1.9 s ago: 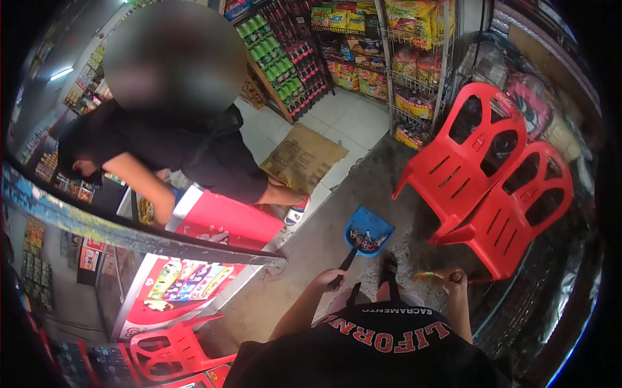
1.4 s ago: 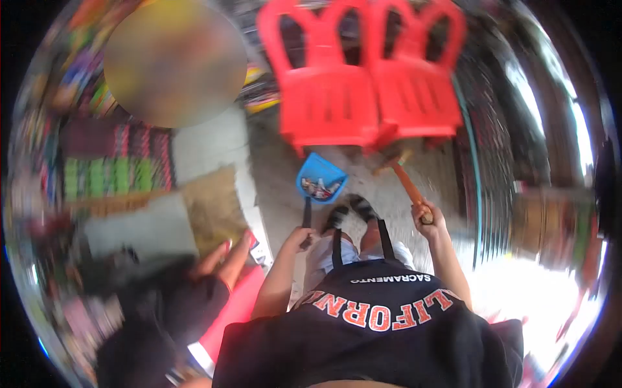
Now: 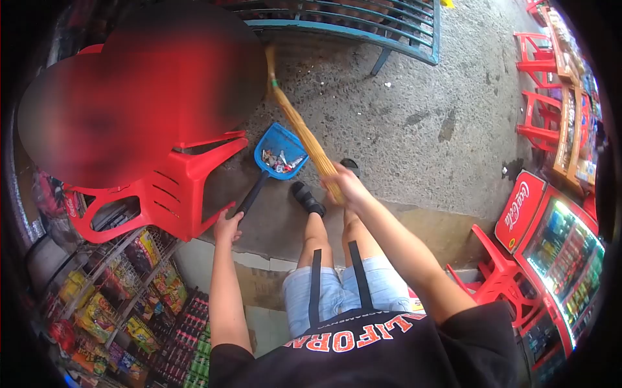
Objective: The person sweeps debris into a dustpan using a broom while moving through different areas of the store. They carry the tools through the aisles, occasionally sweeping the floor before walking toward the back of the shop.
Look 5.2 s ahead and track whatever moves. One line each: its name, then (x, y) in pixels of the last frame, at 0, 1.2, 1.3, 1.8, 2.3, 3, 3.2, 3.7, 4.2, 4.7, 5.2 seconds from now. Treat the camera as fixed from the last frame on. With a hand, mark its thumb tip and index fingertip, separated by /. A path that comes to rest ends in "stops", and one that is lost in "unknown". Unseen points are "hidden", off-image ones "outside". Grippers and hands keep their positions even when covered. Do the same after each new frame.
blue dustpan with black handle: (278, 159) (263, 146) (258, 138) (245, 128) (241, 127) (248, 127) (253, 127) (257, 131) (258, 140) (239, 149) (228, 136)
straw broom: (297, 124) (271, 89) (259, 87) (239, 46) (256, 78) (278, 92) (253, 79) (332, 144) (360, 143) (416, 166) hidden
pile of wrappers and litter: (279, 161) (265, 151) (260, 144) (243, 133) (240, 133) (247, 133) (252, 132) (256, 136) (259, 145) (243, 155) (227, 143)
left hand: (242, 213)/(235, 211) (223, 185)/(217, 177) (226, 176)/(221, 167) (227, 164)/(226, 163) (223, 162)/(224, 161) (228, 160)/(227, 161) (229, 161)/(228, 162) (238, 165)/(236, 167) (226, 192)/(224, 190) (233, 196)/(232, 197) (233, 196)/(231, 195)
right hand: (328, 180)/(325, 165) (325, 151)/(324, 124) (315, 144)/(312, 116) (256, 45)/(253, 53) (309, 114)/(301, 114) (329, 136)/(320, 133) (285, 101)/(283, 100) (369, 192)/(362, 201) (417, 229)/(419, 206) (449, 205)/(448, 202) (420, 123)/(419, 122)

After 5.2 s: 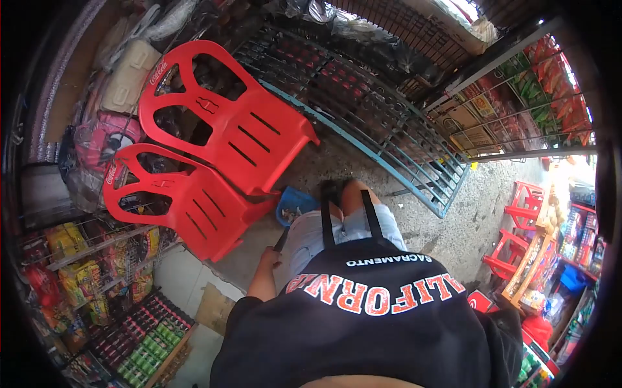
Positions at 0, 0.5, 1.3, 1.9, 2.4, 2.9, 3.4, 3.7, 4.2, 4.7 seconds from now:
blue dustpan with black handle: (294, 210) (279, 211) (284, 203) (277, 210) (284, 204) (294, 206) (313, 208) (316, 208) stops
straw broom: hidden hidden hidden hidden hidden (391, 188) (345, 157) (364, 173) (359, 161) (349, 161)
pile of wrappers and litter: (291, 214) (288, 212) (283, 208) (283, 209) (283, 209) (295, 209) (314, 211) (317, 209) stops
left hand: (281, 255)/(277, 251) (275, 249)/(271, 247) (279, 249)/(277, 247) (264, 242)/(261, 243) (277, 253)/(272, 245) (276, 257)/(274, 248) (284, 253)/(280, 248) stops
right hand: (418, 260)/(418, 259) (413, 227)/(412, 227) (421, 235)/(422, 237) (411, 218)/(412, 219) (417, 224)/(421, 227) (419, 231)/(423, 214) (354, 179)/(353, 175) (379, 211)/(379, 201) (370, 188)/(370, 182) (363, 180)/(355, 178)

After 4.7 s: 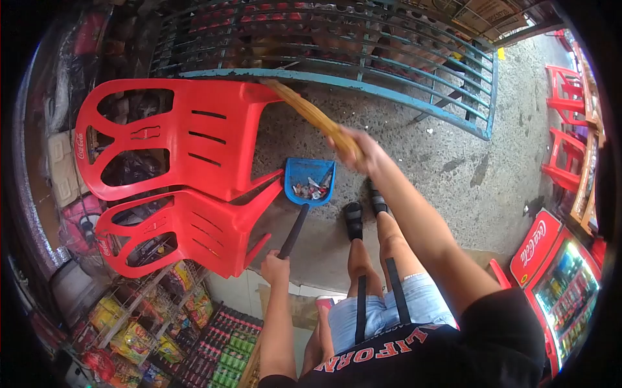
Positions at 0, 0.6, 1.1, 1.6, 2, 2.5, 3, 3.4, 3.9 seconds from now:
blue dustpan with black handle: (309, 187) (309, 185) (312, 188) (311, 195) (311, 206) (346, 212) (356, 207) (353, 204) (338, 210)
straw broom: (307, 111) (336, 123) (342, 115) (335, 159) (381, 174) (420, 225) (427, 200) (392, 245) (388, 201)
white plastic fork: hidden hidden hidden (398, 189) (398, 189) (398, 189) (398, 189) (403, 248) (345, 197)
pile of wrappers and litter: (311, 188) (311, 187) (314, 190) (313, 196) (313, 208) (346, 216) (353, 212) (351, 207) (335, 214)
left hand: (287, 258)/(278, 252) (286, 258)/(277, 251) (288, 259)/(280, 253) (288, 259)/(279, 253) (295, 263)/(286, 257) (287, 264)/(281, 252) (314, 231)/(313, 224) (312, 228)/(308, 220) (285, 247)/(278, 239)
right hand: (342, 130)/(329, 131) (376, 156)/(359, 154) (374, 128)/(362, 131) (367, 210)/(360, 202) (410, 212)/(402, 217) (421, 318)/(433, 299) (409, 249)/(422, 236) (415, 316)/(422, 296) (388, 260)/(395, 243)

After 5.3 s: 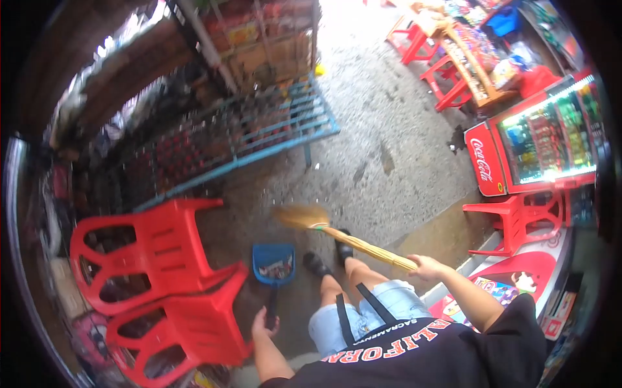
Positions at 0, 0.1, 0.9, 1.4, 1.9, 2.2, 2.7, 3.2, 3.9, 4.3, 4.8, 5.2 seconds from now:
blue dustpan with black handle: (274, 268) (279, 266) (391, 149) (416, 58) (372, 27) (355, 8) outside outside outside outside outside outside
straw broom: (345, 239) (380, 218) (458, 180) (448, 125) (434, 61) (407, 23) outside outside outside outside outside outside
pile of wrappers and litter: (276, 269) (279, 270) (391, 153) (416, 60) (370, 29) (355, 10) outside outside outside outside outside outside
left hand: (263, 308)/(270, 313) (275, 308)/(281, 312) (377, 179)/(376, 181) (399, 78)/(400, 79) (366, 40)/(365, 40) (354, 13)/(355, 14) outside outside outside outside outside outside
right hand: (410, 275)/(409, 256) (424, 282)/(426, 269) (460, 192)/(460, 193) (451, 141)/(451, 143) (435, 64)/(436, 65) (408, 28)/(409, 28) outside outside outside outside outside outside

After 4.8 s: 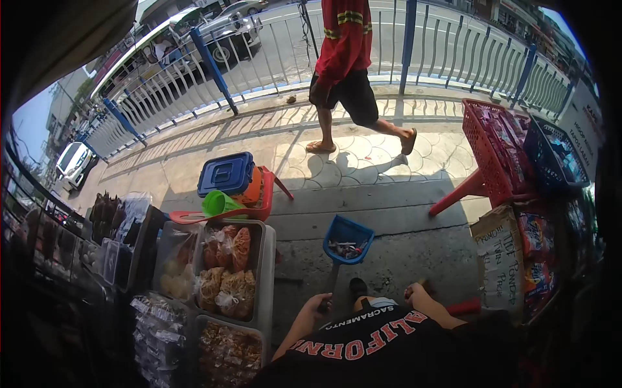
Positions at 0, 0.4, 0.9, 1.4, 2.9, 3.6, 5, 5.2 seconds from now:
blue dustpan with black handle: (346, 243) (316, 190) (299, 127) (263, 114) (159, 147) (115, 166) (87, 200) (86, 199)
straw broom: (420, 288) (381, 199) (363, 168) hidden (202, 123) (158, 144) (127, 177) (128, 177)
white plastic fork: hidden hidden hidden hidden (158, 148) (115, 166) hidden hidden
pile of wrappers and litter: (345, 249) (315, 195) (299, 130) (265, 116) (160, 147) (116, 166) hidden hidden
left hand: (330, 291)/(329, 294) (316, 226)/(316, 228) (292, 146)/(291, 147) (274, 124)/(274, 125) (172, 142)/(173, 143) (128, 166)/(129, 166) (103, 186)/(103, 188) (102, 186)/(102, 187)
right hand: (406, 287)/(406, 287) (388, 211)/(386, 213) (371, 174)/(370, 178) (330, 106)/(329, 107) (196, 123)/(196, 121) (158, 140)/(159, 141) (129, 167)/(130, 167) (129, 166)/(131, 166)

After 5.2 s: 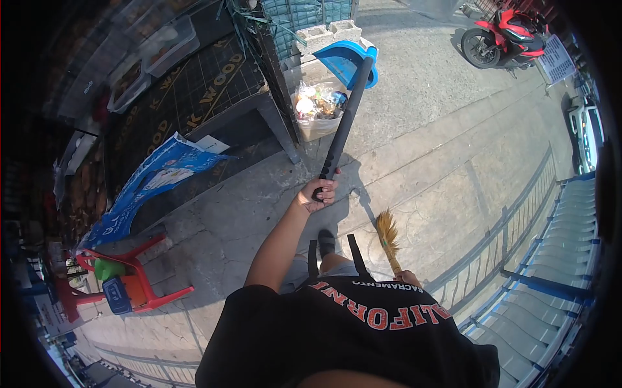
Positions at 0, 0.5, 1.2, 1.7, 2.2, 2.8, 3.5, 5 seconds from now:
blue dustpan with black handle: (351, 73) (332, 81) (292, 205) (200, 335) (182, 375) (146, 379) (111, 335) (63, 215)
straw broom: (390, 245) (385, 246) (368, 239) (282, 248) (173, 334) (128, 357) (94, 317) (58, 213)
left hand: (329, 181)/(338, 174) (326, 183)/(332, 178) (263, 275)/(262, 274) (235, 354)/(233, 352) (213, 380)/(216, 381) (168, 381)/(173, 382) (126, 350)/(126, 350) (64, 232)/(65, 234)
right hand: (397, 274)/(396, 277) (398, 272)/(397, 274) (376, 248)/(376, 250) (289, 261)/(291, 259) (170, 330)/(172, 331) (122, 346)/(124, 349) (95, 319)/(96, 319) (58, 211)/(58, 212)

